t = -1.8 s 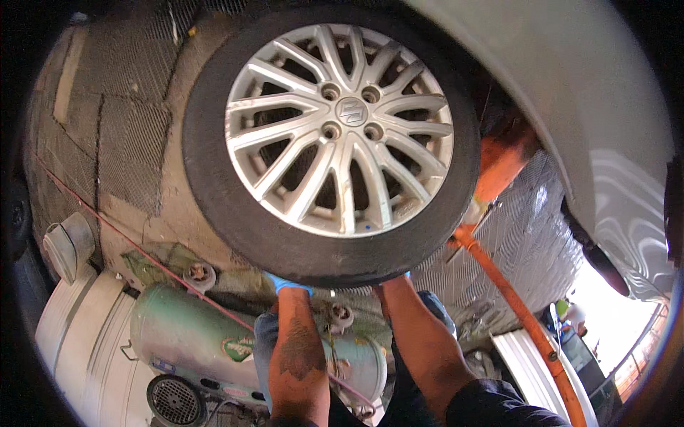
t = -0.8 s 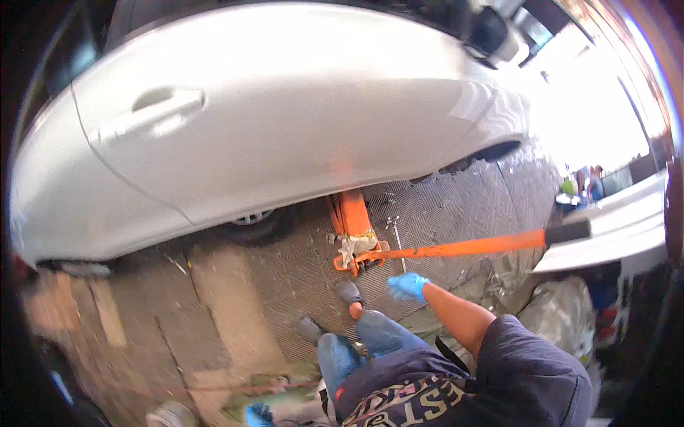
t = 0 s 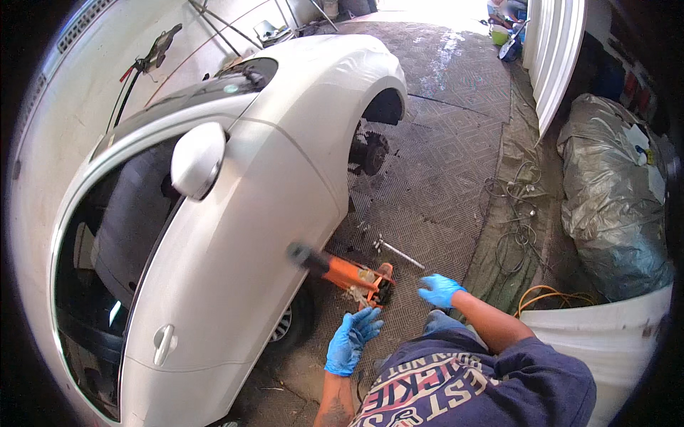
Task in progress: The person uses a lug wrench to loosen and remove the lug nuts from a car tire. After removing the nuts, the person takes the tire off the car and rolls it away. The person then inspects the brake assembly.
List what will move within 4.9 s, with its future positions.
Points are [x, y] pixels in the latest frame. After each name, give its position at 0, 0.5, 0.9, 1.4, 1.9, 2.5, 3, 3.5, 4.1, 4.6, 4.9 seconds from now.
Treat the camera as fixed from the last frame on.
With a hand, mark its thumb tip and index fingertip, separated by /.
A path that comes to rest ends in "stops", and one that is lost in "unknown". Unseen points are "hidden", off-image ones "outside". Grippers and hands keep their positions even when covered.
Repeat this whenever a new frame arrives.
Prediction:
left hand: [350, 316]/[372, 310] [441, 201]/[447, 210] [417, 154]/[421, 163] [405, 137]/[408, 147] [367, 142]/[364, 148] [359, 147]/[365, 152] stops
right hand: [419, 294]/[422, 284] [477, 211]/[475, 211] [465, 152]/[461, 153] [410, 119]/[404, 122] [338, 116]/[334, 115] [324, 118]/[320, 119] [326, 115]/[322, 118] [337, 123]/[333, 126] [342, 130]/[340, 134] [340, 134]/[339, 137] [339, 136]/[338, 140]

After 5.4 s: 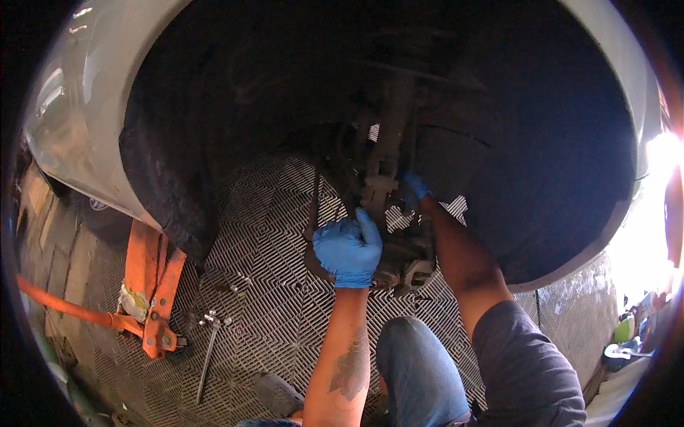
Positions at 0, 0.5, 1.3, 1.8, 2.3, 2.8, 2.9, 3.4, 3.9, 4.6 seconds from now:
right hand: [398, 178]/[395, 181] [404, 175]/[396, 178] [397, 175]/[394, 179] [384, 177]/[383, 179] [392, 183]/[391, 178] [389, 180]/[390, 178] [388, 180]/[389, 178] [389, 183]/[388, 181] [404, 175]/[402, 174] [396, 173]/[392, 173]

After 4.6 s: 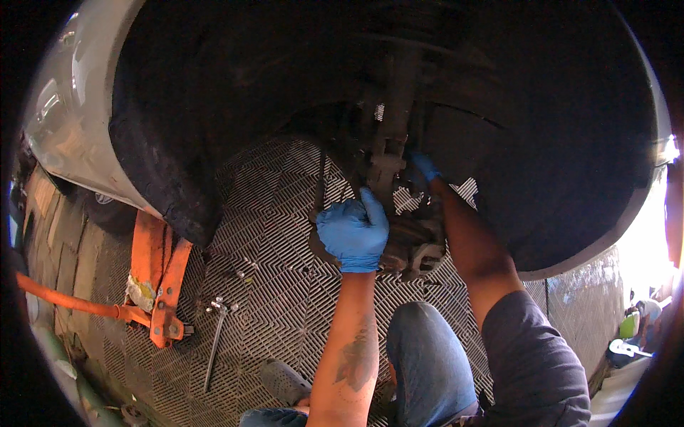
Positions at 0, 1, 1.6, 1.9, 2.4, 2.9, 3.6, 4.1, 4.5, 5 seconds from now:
right hand: [402, 154]/[397, 154] [389, 165]/[390, 165] [405, 169]/[408, 159] [417, 153]/[415, 152] [409, 158]/[409, 155] [405, 159]/[403, 159] [421, 91]/[421, 81] [417, 82]/[418, 68] [417, 88]/[418, 76] [414, 87]/[417, 75]

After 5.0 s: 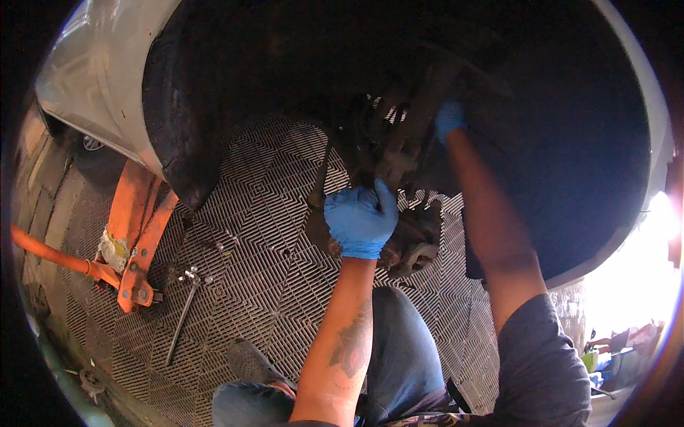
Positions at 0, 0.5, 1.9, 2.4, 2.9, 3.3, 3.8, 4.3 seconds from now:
left hand: [374, 183]/[370, 206] [376, 184]/[371, 207] [386, 184]/[379, 199] [384, 184]/[377, 200] [355, 197]/[349, 215] [339, 199]/[318, 211] outside [594, 252]/[588, 266]
right hand: [428, 97]/[433, 86] [407, 170]/[406, 165] [411, 162]/[411, 156] [417, 166]/[417, 159] [427, 199]/[427, 189] [418, 377]/[420, 369] outside [615, 361]/[607, 368]

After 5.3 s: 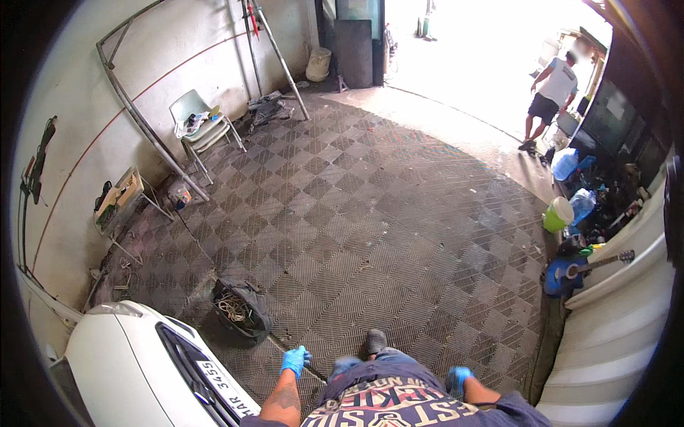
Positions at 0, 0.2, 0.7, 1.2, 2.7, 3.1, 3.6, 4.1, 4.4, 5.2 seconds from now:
rusty metal jack stand: [342, 83] [342, 83] [342, 83] [342, 83] [342, 83] [342, 83] [327, 93] [328, 81] [324, 84] [307, 96]
left hand: [289, 351]/[297, 359] [287, 345]/[294, 352] [266, 225]/[271, 231] [273, 162]/[276, 166] [300, 87]/[301, 89] [307, 81]/[309, 83] [341, 84]/[344, 84] [357, 82]/[361, 83] [365, 91]/[367, 90] [378, 108]/[374, 109]
right hand: [436, 382]/[439, 382] [420, 291]/[423, 295] [382, 233]/[382, 234] [357, 144]/[357, 149] [332, 69]/[334, 72] [327, 85]/[325, 84] [329, 88]/[330, 90] [329, 80]/[330, 81] [322, 85]/[323, 86] [302, 107]/[303, 107]

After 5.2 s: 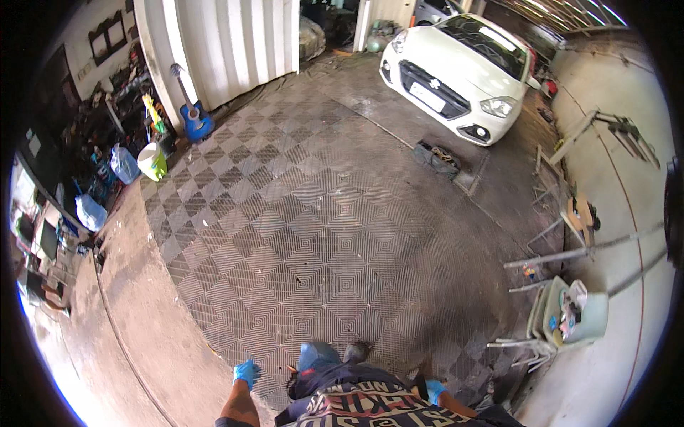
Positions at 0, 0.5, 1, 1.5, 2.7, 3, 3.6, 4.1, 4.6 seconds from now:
rusty metal jack stand: [419, 384] [410, 269] [384, 183] [365, 127] [354, 69] [357, 71] [368, 58] [370, 54] [376, 52]
left hand: [248, 358]/[257, 365] [268, 285]/[271, 293] [262, 146]/[265, 153] [268, 126]/[267, 129] [310, 45]/[309, 46] [332, 33]/[332, 34] [347, 36]/[346, 37] [381, 29]/[379, 31] [386, 33]/[384, 34]
right hand: [418, 380]/[416, 385] [417, 261]/[416, 266] [376, 181]/[378, 185] [364, 113]/[365, 117] [354, 59]/[354, 59] [354, 59]/[354, 60] [370, 49]/[368, 49] [373, 44]/[371, 46] [379, 42]/[377, 42]

